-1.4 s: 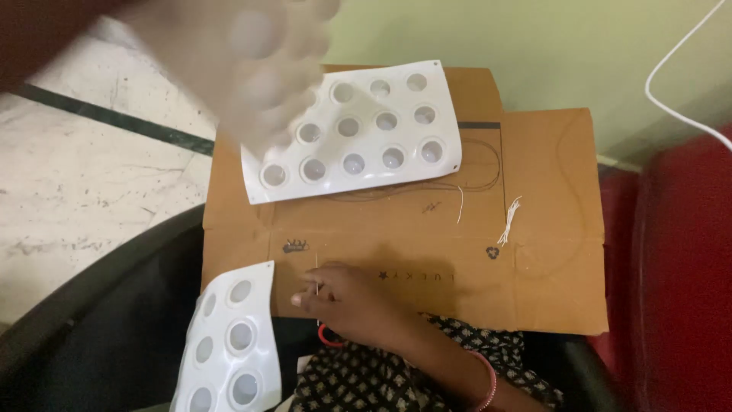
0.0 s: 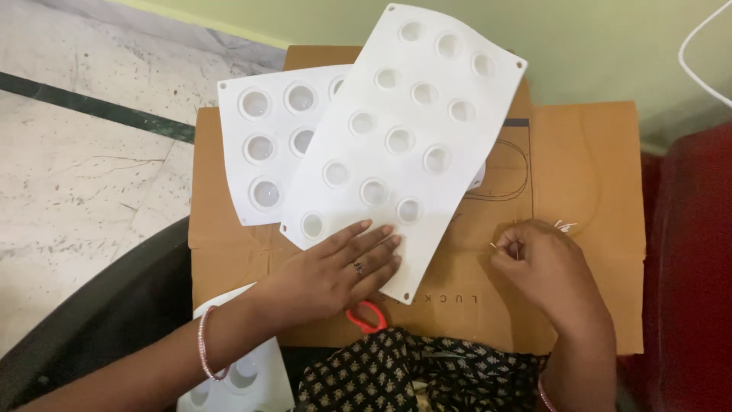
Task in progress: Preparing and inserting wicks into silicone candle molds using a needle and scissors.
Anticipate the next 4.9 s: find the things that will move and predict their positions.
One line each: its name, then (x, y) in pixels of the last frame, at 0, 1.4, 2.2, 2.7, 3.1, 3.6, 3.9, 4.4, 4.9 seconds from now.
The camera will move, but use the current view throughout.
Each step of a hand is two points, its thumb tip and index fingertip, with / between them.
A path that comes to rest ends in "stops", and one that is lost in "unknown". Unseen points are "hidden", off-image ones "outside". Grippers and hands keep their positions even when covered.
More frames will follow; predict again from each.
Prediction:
white silicone mold with fifteen round cavities: (400, 149) (368, 199) stops
long metal needle: (517, 252) (357, 259) (405, 261) (438, 263) (438, 251) (439, 238) (452, 237) (447, 237) (445, 234)
short white wick: (495, 245) (390, 295) (422, 264) (447, 254) (449, 227) (467, 259) (464, 257) (457, 251) hidden
left hand: (356, 281)/(392, 250) (399, 261)/(407, 263) (417, 266)/(425, 254) (420, 283)/(424, 233) (421, 279)/(431, 236) (440, 270)/(450, 255) (449, 270)/(462, 252) (443, 265)/(456, 248) (439, 261)/(449, 244)
right hand: (494, 253)/(505, 255) (420, 269)/(415, 260) (458, 249)/(453, 231) (472, 243)/(456, 231) (471, 226)/(456, 229) (470, 254)/(472, 237) (471, 250)/(472, 233) (455, 248)/(468, 235) (452, 249)/(465, 236)

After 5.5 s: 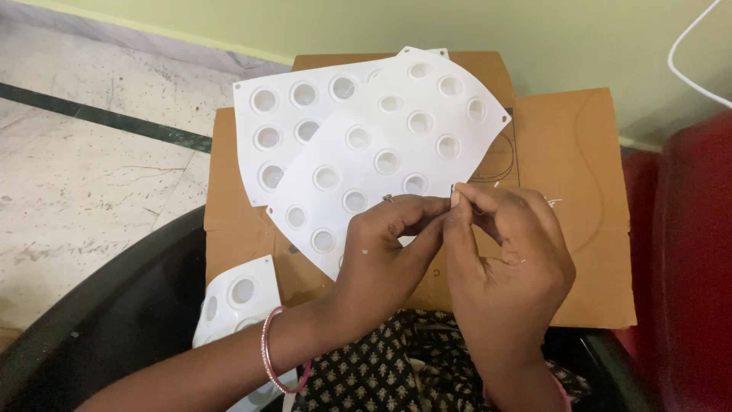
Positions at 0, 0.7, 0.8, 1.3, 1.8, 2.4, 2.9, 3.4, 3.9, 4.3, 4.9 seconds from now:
white silicone mold with fifteen round cavities: (385, 160) (385, 160) (385, 160) (385, 160) (385, 160) (385, 160) (385, 160) (385, 160) (385, 160) (385, 160) (392, 174)
long metal needle: (452, 197) hidden hidden hidden hidden hidden hidden (387, 227) (389, 229) (384, 241) (407, 176)
short white wick: hidden hidden hidden hidden hidden hidden (399, 212) (399, 209) (405, 210) (401, 214) (438, 166)
left hand: (445, 220)/(455, 204) (450, 227)/(460, 211) (455, 229)/(463, 206) (452, 227)/(469, 204) (435, 221)/(444, 196) (409, 217)/(411, 197) (386, 209)/(385, 197) (384, 205)/(387, 195) (388, 199)/(397, 197) (386, 193)/(398, 203) (298, 182)/(280, 166)
right hand: (455, 200)/(464, 187) (465, 199)/(471, 184) (475, 200)/(477, 185) (487, 218)/(473, 203) (466, 212)/(448, 205) (440, 206)/(428, 199) (410, 203)/(394, 210) (409, 211)/(395, 210) (414, 213)/(395, 210) (411, 216)/(397, 221) (442, 163)/(433, 161)

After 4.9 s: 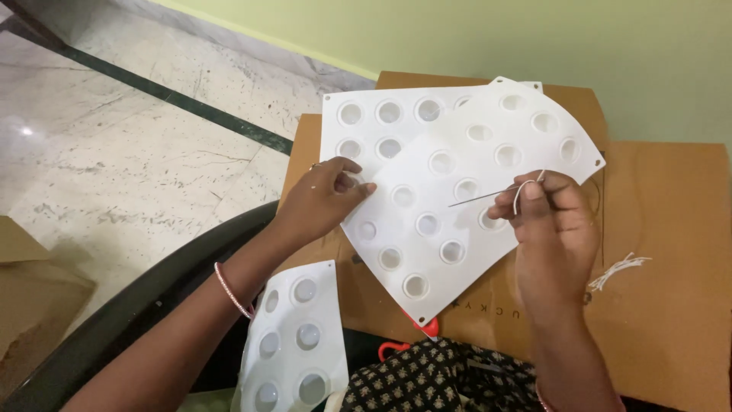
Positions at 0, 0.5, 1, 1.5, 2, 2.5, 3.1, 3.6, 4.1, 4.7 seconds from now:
white silicone mold with fifteen round cavities: (467, 191) (471, 191) (473, 192) (473, 188) (494, 180) (471, 187) (489, 230) (502, 252) (518, 273) (474, 211)
long metal needle: (486, 196) (420, 203) (412, 205) (411, 207) (421, 196) (431, 185) hidden hidden (616, 209) (508, 198)
short white wick: (522, 190) (443, 216) (426, 229) (414, 237) hidden hidden hidden hidden (522, 281) (458, 244)
left hand: (371, 186)/(355, 168) (398, 191)/(384, 174) (398, 185)/(387, 187) (398, 188)/(392, 180) (419, 251)/(431, 225) (428, 208)/(433, 209) (471, 289)/(465, 258) (505, 308)/(493, 272) (507, 334)/(498, 289) (423, 205)/(443, 213)
right hand: (526, 188)/(516, 184) (445, 216)/(446, 209) (433, 224)/(434, 216) (424, 230)/(425, 224) (423, 236)/(433, 227) (434, 243)/(433, 246) (473, 268)/(470, 253) (520, 229)/(513, 233) (650, 191)/(638, 196) (499, 226)/(482, 212)

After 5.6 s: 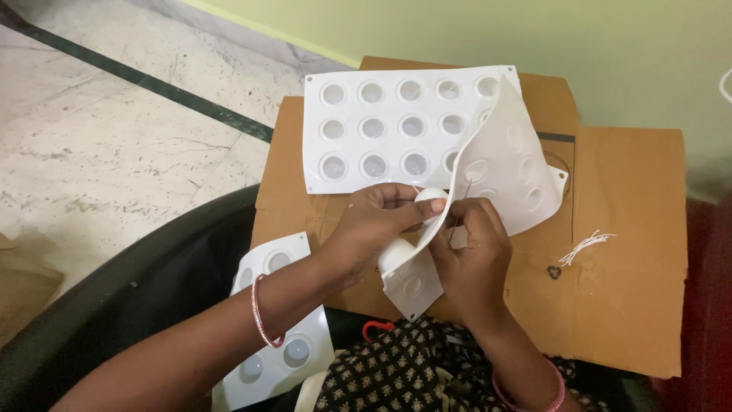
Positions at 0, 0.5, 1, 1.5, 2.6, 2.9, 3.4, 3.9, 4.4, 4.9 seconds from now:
white silicone mold with fifteen round cavities: (469, 195) (471, 205) (473, 204) (465, 178) stops
long metal needle: (464, 197) (516, 200) (571, 202) (630, 205) (626, 214) (627, 217) (630, 226) (632, 235) (643, 206) (649, 216)
short white wick: (419, 189) (424, 198) (431, 208) hidden hidden hidden hidden hidden hidden hidden
short white wick: hidden hidden hidden hidden hidden hidden hidden (604, 220) (613, 217) (640, 236)
bunch of white wicks: (584, 246) (584, 246) (584, 246) (584, 246) hidden hidden hidden (584, 221) (600, 196) (600, 196)
left hand: (437, 206)/(433, 209) (452, 226)/(436, 210) (455, 228)/(437, 213) (355, 131)/(352, 111) (586, 216)/(577, 213) (599, 217)/(594, 210) (595, 218)/(593, 210) (579, 231)/(575, 227) (582, 181)/(588, 169) (579, 201)/(605, 206)
right hand: (432, 219)/(445, 215) (422, 234)/(440, 216) (430, 233)/(440, 223) (670, 191)/(665, 182) (617, 220)/(614, 212) (617, 217)/(603, 220) (607, 222)/(592, 224) (631, 213)/(618, 222) (658, 200)/(634, 202) (682, 209)/(650, 219)

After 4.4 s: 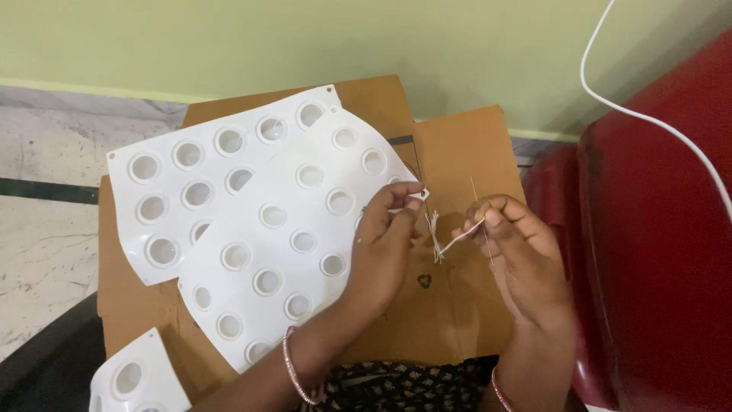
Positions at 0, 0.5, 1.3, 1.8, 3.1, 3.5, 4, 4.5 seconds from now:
long metal needle: (482, 220) (476, 241) (411, 230) (386, 239) hidden (388, 227) (390, 224) (396, 221)
short white wick: (461, 237) (472, 264) (459, 229) hidden (432, 233) (410, 240) (420, 240) (421, 235)
left hand: (419, 212)/(426, 194) (412, 241)/(445, 233) (417, 243)/(445, 243) (417, 239)/(416, 259) (405, 257)/(420, 235) (399, 247)/(405, 232) (399, 247)/(405, 237) (418, 250)/(428, 240)
right hand: (491, 212)/(475, 218) (497, 230)/(479, 242) (485, 216)/(467, 213) (470, 232)/(469, 195) (448, 231)/(444, 225) (428, 243)/(430, 235) (439, 228)/(439, 220) (438, 216)/(421, 213)

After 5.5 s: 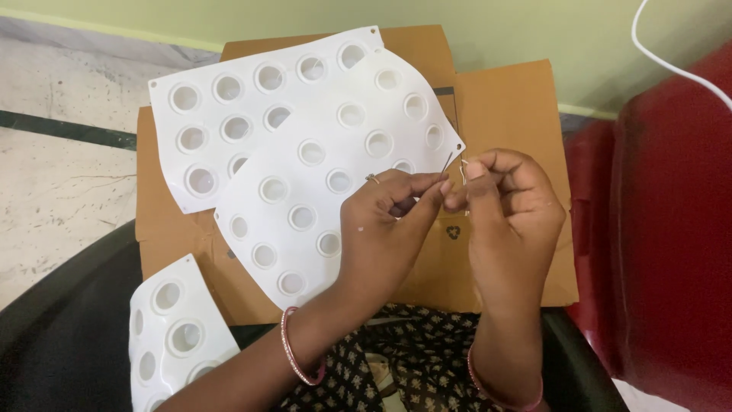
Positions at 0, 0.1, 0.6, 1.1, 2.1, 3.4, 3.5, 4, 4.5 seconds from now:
long metal needle: (446, 164) (448, 165) (450, 170) (450, 168) (450, 168) hidden hidden hidden (458, 195)
short white wick: (463, 174) (462, 173) (460, 164) (457, 164) (457, 162) (422, 187) (421, 189) (449, 171) (430, 180)
left hand: (443, 187)/(443, 177) (443, 188)/(443, 176) (444, 191)/(445, 182) (444, 190)/(444, 183) (446, 189)/(444, 182) (414, 161)/(421, 178) (413, 163)/(422, 179) (416, 191)/(439, 182) (438, 191)/(462, 177)
right hand: (471, 165)/(469, 166) (471, 165)/(470, 165) (470, 169)/(470, 165) (466, 169)/(465, 165) (465, 168)/(466, 164) (426, 188)/(423, 174) (427, 187)/(424, 174) (458, 179)/(460, 169) (441, 185)/(441, 177)

